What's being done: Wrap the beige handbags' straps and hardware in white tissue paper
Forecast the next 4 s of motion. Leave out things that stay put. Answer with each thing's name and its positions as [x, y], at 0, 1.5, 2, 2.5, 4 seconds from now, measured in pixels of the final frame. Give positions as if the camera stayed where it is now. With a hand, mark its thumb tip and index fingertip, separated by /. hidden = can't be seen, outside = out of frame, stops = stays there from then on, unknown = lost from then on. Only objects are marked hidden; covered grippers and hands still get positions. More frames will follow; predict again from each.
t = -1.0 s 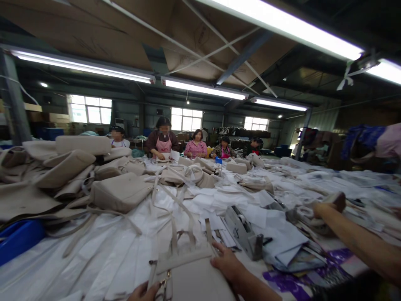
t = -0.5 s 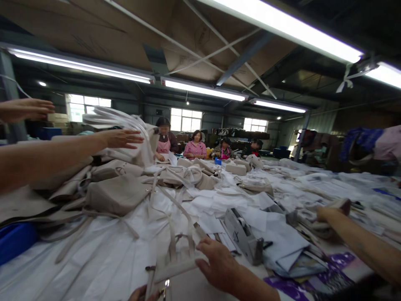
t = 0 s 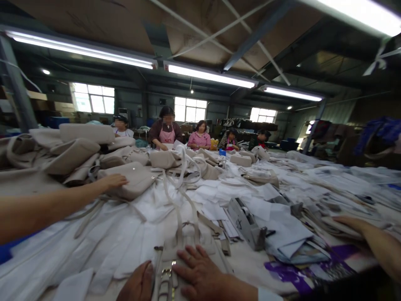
beige handbag with gold zipper: [191, 274] [180, 255] [196, 257] outside [198, 287]
right hand: [183, 296]/[174, 266] [169, 283]/[169, 282] [179, 297]/outside [193, 222]/[193, 207] [221, 213]/[220, 213]

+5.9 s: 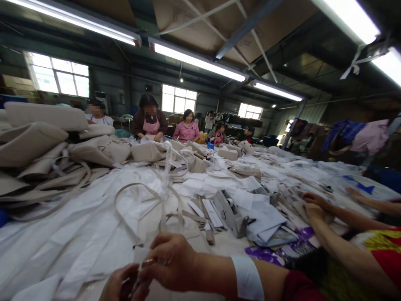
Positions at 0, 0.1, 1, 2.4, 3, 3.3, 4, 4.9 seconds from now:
beige handbag with gold zipper: [172, 288] outside outside outside outside outside outside outside
white tissue paper piece: [143, 256] [139, 257] [150, 293] [140, 292] [149, 284] [141, 275] [146, 293] [155, 274]
right hand: [136, 278]/[142, 275] [142, 272]/[143, 263] [147, 259]/[144, 252] [140, 258]/[143, 262] [145, 251]/[149, 263] [158, 259]/[148, 244] [152, 273]/[152, 258] [156, 260]/[160, 261]

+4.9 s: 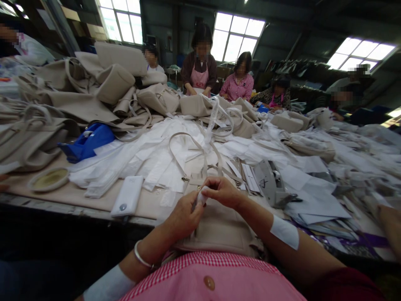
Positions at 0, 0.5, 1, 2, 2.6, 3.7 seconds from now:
beige handbag with gold zipper: [221, 227] [219, 215] [221, 217] [217, 224] [213, 229] [212, 229]
white tissue paper piece: [200, 200] [202, 195] [203, 196] [204, 197] [205, 195] [191, 207]
left hand: [205, 201]/[206, 203] [206, 197]/[204, 198] [207, 199]/[204, 197] [203, 202]/[202, 204] [198, 205]/[203, 193] [198, 196]/[205, 200]
right hand: [202, 192]/[204, 193] [255, 172]/[253, 171] [291, 180]/[289, 181] [217, 201]/[221, 208] [204, 198]/[206, 206] [203, 195]/[203, 204]

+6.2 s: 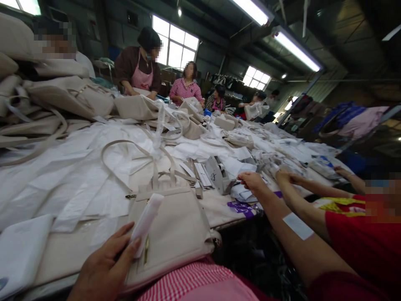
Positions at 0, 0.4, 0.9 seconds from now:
beige handbag with gold zipper: [172, 230] [171, 230] [163, 254]
left hand: [138, 241]/[142, 234] [137, 241]/[141, 239] [132, 249]/[133, 259]
right hand: [236, 177]/[238, 181] [225, 192]/[229, 198] [129, 239]/[137, 251]

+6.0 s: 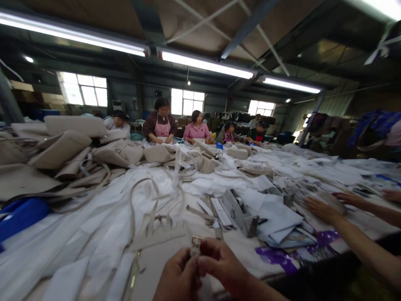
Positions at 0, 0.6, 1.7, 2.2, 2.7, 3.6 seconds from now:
beige handbag with gold zipper: [164, 263] [163, 279] hidden hidden hidden [156, 293]
white tissue paper piece: hidden hidden [201, 187] [203, 190] [194, 209] [194, 269]
right hand: [201, 258]/[195, 257] [192, 234]/[198, 253] [205, 189]/[206, 186] [208, 188]/[208, 191] [204, 214]/[205, 210] [193, 247]/[186, 249]

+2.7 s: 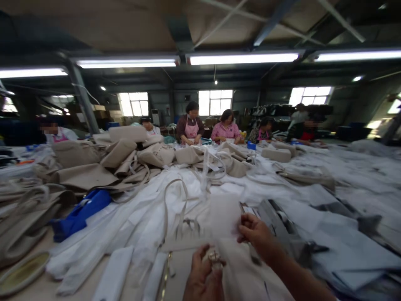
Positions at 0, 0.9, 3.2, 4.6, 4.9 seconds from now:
beige handbag with gold zipper: hidden outside [186, 286] [191, 294] [191, 291]
white tissue paper piece: [225, 217] [227, 291] [222, 280] [231, 285] [231, 285]
right hand: [237, 225]/[238, 221] [226, 264]/[217, 262] [230, 292]/[226, 294] [232, 269]/[231, 273] [229, 269]/[234, 268]

